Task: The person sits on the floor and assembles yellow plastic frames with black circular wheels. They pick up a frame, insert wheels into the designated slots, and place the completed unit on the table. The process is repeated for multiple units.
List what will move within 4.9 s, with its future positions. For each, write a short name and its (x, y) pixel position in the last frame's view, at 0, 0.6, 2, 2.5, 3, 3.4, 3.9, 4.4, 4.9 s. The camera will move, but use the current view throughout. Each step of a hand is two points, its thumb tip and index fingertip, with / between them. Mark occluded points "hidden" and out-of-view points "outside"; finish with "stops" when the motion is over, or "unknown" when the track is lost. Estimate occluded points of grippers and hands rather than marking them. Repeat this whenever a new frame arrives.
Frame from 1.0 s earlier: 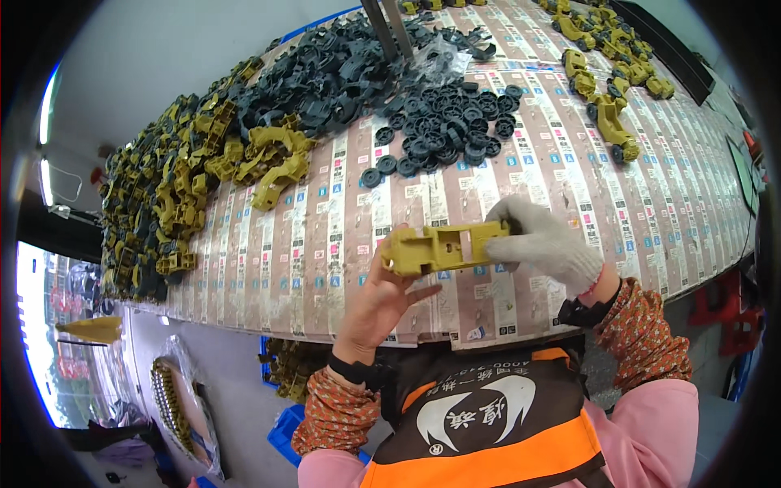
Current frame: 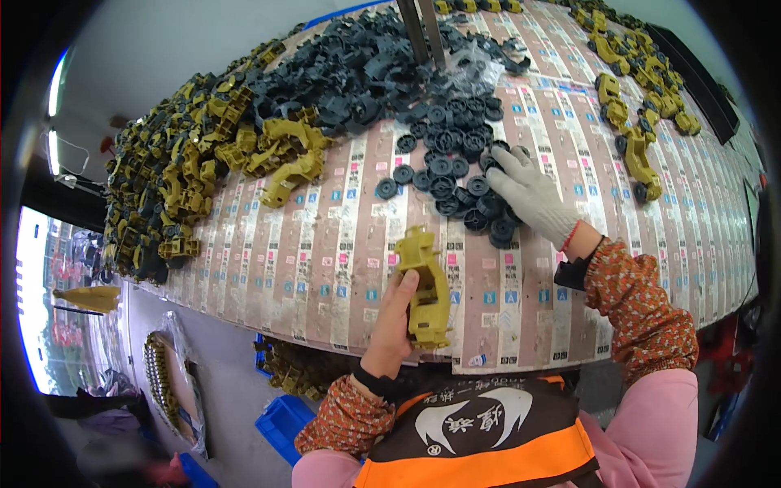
yellow plastic car frame: (423, 287) (426, 300) (468, 316) (443, 311) (422, 301) (424, 299) (477, 261) (643, 152) (639, 163)
yellow plastic car frame: (293, 177) (293, 177) (293, 177) (293, 177) (293, 177) (293, 177) (293, 177) (293, 167) (294, 197)
black plastic wheel: hidden (496, 199) hidden (456, 277) (419, 256) (422, 255) hidden hidden hidden
black plastic wheel: hidden (496, 241) (496, 241) (495, 244) (473, 310) (471, 327) (582, 248) (640, 192) (643, 192)
left hand: (407, 273)/(422, 264) (424, 287)/(427, 271) (484, 327)/(455, 273) (458, 300)/(432, 264) (408, 282)/(412, 269) (424, 285)/(401, 261) (499, 280)/(431, 225) (303, 180)/(284, 145) (293, 189)/(288, 179)
right hand: (492, 178)/(492, 159) (523, 223)/(510, 210) (499, 311)/(494, 289) (506, 254)/(502, 234) (483, 319)/(471, 297) (482, 341)/(473, 311) (482, 333)/(488, 286) (655, 149)/(654, 146) (480, 174)/(472, 160)

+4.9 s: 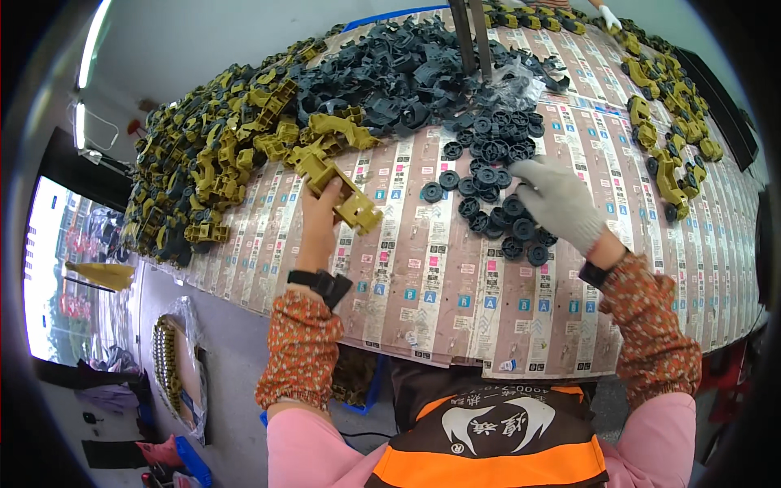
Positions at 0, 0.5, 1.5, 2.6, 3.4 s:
yellow plastic car frame: (339, 192) (410, 291) (476, 312) (453, 304) (453, 302)
black plastic wheel: hidden (466, 214) hidden (456, 258) (455, 257)
black plastic wheel: (537, 254) (537, 254) (537, 254) (515, 256) (500, 329)
left hand: (339, 183)/(334, 173) (405, 268)/(414, 254) (490, 321)/(465, 279) (452, 284)/(453, 270) (461, 288)/(435, 261)
right hand: (525, 186)/(518, 172) (476, 221)/(468, 198) (502, 306)/(493, 277) (523, 263)/(519, 249) (510, 342)/(502, 320)

